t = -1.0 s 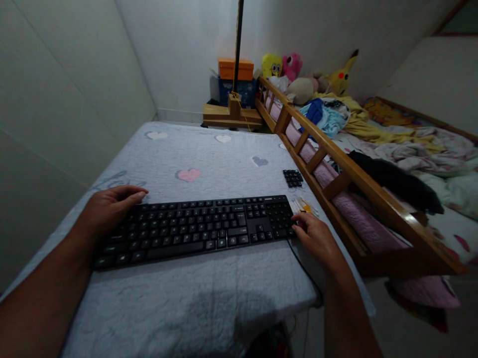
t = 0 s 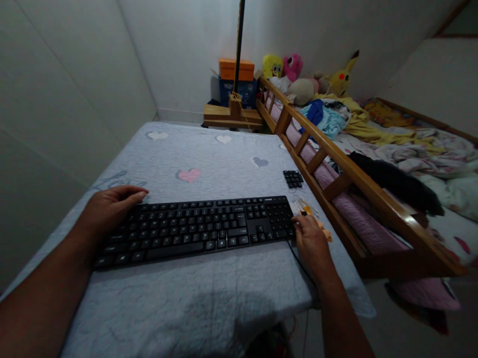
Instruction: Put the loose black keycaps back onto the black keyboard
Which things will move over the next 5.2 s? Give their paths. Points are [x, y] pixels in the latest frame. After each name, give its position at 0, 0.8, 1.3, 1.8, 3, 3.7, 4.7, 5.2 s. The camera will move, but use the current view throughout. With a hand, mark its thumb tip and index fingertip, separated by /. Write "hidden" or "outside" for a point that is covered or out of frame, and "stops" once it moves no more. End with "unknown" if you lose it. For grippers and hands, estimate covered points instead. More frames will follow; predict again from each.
black keycap: [300, 185] [300, 185] [300, 185] [300, 185] [299, 185] [302, 196] [289, 223] [289, 224]
right hand: [298, 224]/[289, 223] [297, 224]/[295, 225] [298, 228]/[293, 229] [315, 190]/[310, 190] [300, 187]/[298, 186] [303, 199]/[299, 195] [290, 226]/[286, 225] [290, 227]/[289, 230]

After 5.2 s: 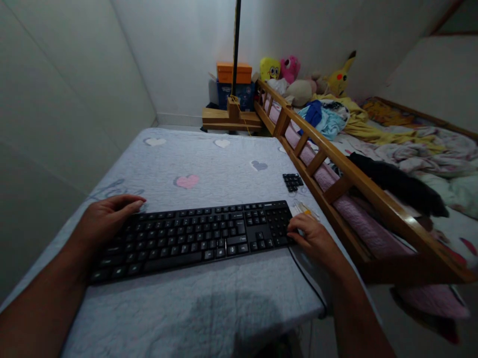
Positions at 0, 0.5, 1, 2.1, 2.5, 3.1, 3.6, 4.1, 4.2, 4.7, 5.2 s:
black keycap: [295, 189] [295, 189] [295, 189] [295, 189] [295, 189] [295, 189] [295, 189] [295, 188] [295, 188] [301, 188] [289, 218]
right hand: [290, 233]/[290, 236] [292, 231]/[284, 231] [293, 231]/[282, 231] [290, 228]/[289, 233] [288, 228]/[287, 234] [290, 228]/[288, 232] [304, 189]/[299, 189] [297, 189]/[295, 190] [296, 189]/[295, 190] [302, 192]/[296, 187] [292, 220]/[287, 218]

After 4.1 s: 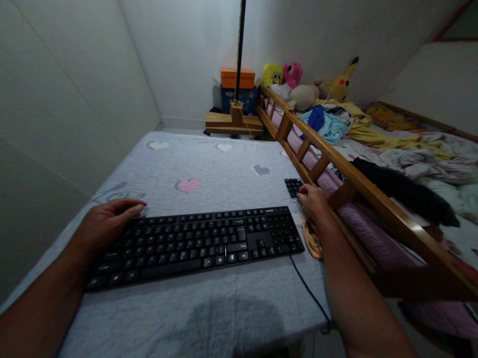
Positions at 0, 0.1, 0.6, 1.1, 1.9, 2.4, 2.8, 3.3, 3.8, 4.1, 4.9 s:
black keycap: [297, 194] [297, 194] [304, 194] [292, 226] [283, 240] [284, 240] [283, 240] [283, 240] [284, 240] [283, 240] hidden
right hand: [299, 194]/[298, 195] [298, 194]/[297, 195] [304, 198]/[299, 192] [294, 228]/[288, 225] [284, 240]/[279, 237] [285, 239]/[280, 237] [285, 240]/[280, 238] [285, 240]/[280, 238] [286, 237]/[282, 240] [286, 238]/[281, 240] [302, 219]/[300, 221]

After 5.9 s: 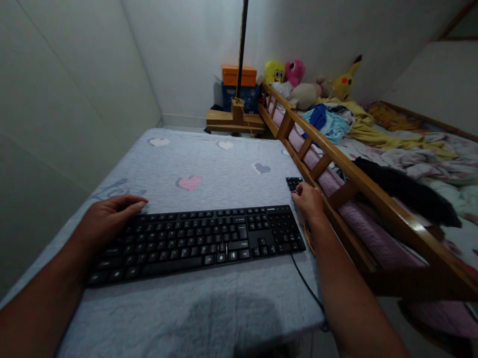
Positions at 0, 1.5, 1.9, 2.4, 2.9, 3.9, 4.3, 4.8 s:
black keycap: [294, 193] [277, 240] [277, 240] [278, 240] [278, 239] [280, 238] hidden hidden
right hand: [295, 194]/[295, 193] [278, 239]/[276, 240] [278, 240]/[276, 241] [280, 238]/[277, 242] [279, 236]/[276, 242] [282, 237]/[282, 242] [303, 187]/[299, 189] [294, 188]/[292, 187]

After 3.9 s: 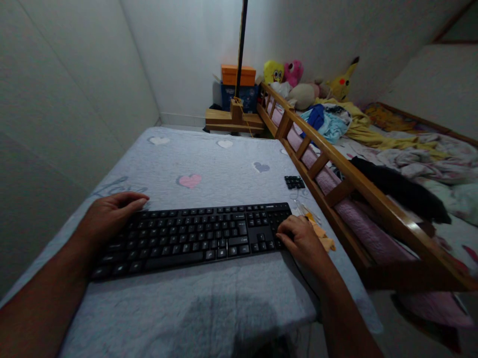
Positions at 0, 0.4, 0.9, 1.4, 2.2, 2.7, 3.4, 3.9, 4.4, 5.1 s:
black keycap: [290, 187] [290, 187] [291, 186] [291, 185] [279, 221] [276, 226] stops
right hand: [280, 233]/[280, 238] [301, 185]/[297, 187] [292, 186]/[290, 185] [291, 188]/[289, 186] [282, 226]/[278, 223] [281, 229]/[274, 230] [276, 224]/[274, 231] stops

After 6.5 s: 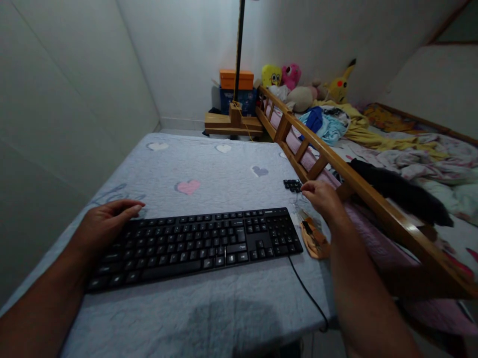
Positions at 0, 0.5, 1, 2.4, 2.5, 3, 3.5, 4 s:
black keycap: [294, 190] [294, 189] [295, 190] [280, 227] [280, 228] [279, 228] [279, 230] [282, 223]
right hand: [304, 192]/[299, 192] [297, 192]/[293, 191] [296, 193]/[292, 188] [283, 231]/[279, 233] [283, 231]/[278, 233] [281, 229]/[278, 233] [280, 229]/[278, 234] [282, 223]/[283, 227]

